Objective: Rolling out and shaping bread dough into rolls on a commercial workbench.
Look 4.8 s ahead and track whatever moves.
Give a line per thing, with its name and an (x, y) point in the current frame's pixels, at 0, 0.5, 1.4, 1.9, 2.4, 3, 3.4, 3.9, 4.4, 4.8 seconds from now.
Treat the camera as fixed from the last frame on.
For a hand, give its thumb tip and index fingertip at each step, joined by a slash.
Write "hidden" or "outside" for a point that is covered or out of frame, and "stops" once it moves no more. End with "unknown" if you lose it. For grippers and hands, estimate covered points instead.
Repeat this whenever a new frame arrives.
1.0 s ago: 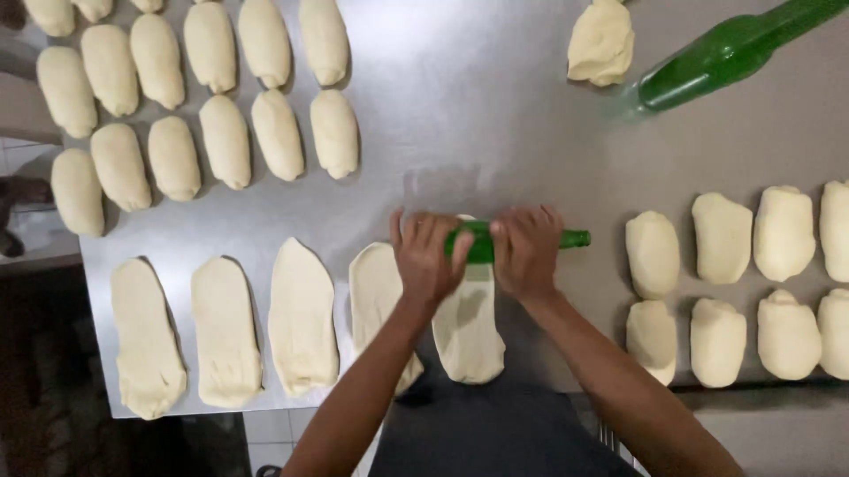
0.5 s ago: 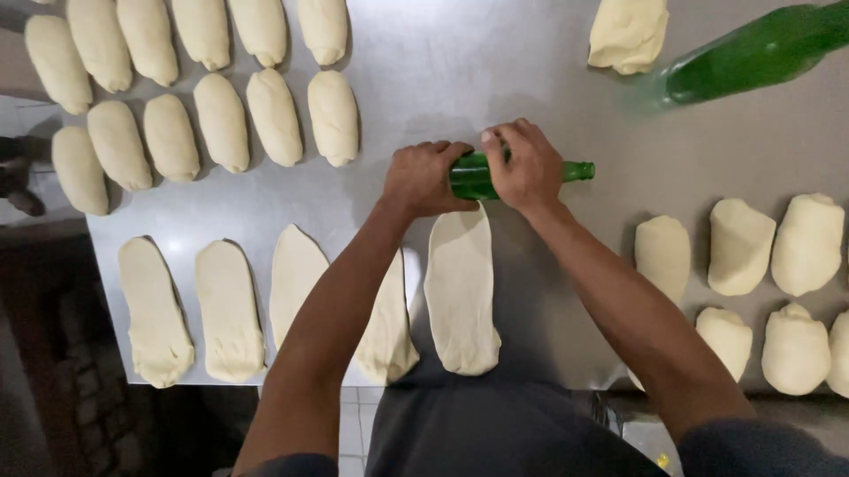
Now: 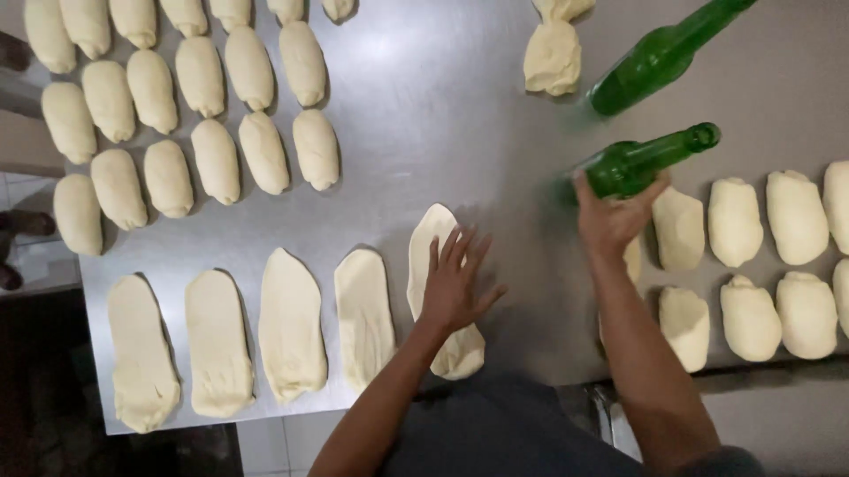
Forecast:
green glass bottle: (634, 164) (664, 154) stops
piece of bread dough: (442, 290) (448, 303) (443, 286) (447, 256) (447, 233) (446, 215) (426, 215) (403, 143) (359, 46) (371, 53)
piece of bread dough: (365, 318) (365, 318) (365, 318) (365, 318) (365, 318) (365, 318) (365, 318) (365, 318) (365, 318) (385, 317)
left hand: (502, 285)/(485, 230) (474, 396)/(462, 335) (455, 340)/(440, 320) (435, 269)/(430, 243) (437, 244)/(438, 223) (422, 193)/(432, 188) (394, 196)/(402, 177) (365, 338)/(363, 328) (407, 377)/(386, 350) (378, 393)/(376, 354)
right hand: (576, 173)/(652, 157) (483, 343)/(491, 296) (470, 327)/(470, 313) (470, 267)/(467, 247) (461, 237)/(457, 221) (465, 180)/(453, 174) (429, 224)/(419, 183) (388, 129)/(395, 108) (333, 70)/(372, 28) (392, 393)/(375, 353)

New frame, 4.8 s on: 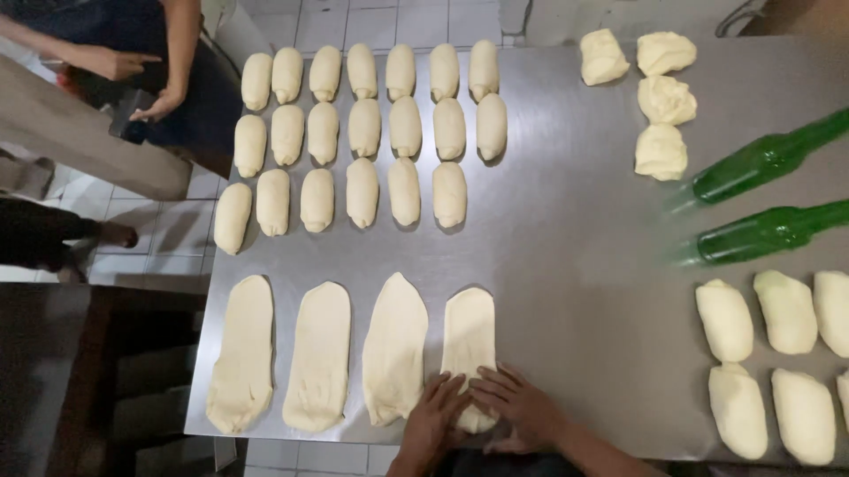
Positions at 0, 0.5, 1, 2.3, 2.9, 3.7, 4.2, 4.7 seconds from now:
piece of bread dough: (470, 355) (477, 342) (472, 327) (479, 280) (473, 262) (497, 152) (494, 183) (489, 186)
left hand: (465, 432)/(468, 388) (491, 416)/(473, 374) (484, 403)/(463, 361) (443, 263)/(456, 259) (465, 265)/(452, 233) (394, 366)/(381, 349) (400, 404)/(393, 383) (410, 412)/(411, 381)
right hand: (487, 430)/(475, 383) (476, 405)/(479, 374) (476, 388)/(478, 361) (513, 252)/(501, 246) (468, 286)/(458, 248) (482, 169)/(512, 137) (513, 187)/(536, 172) (425, 403)/(432, 350)

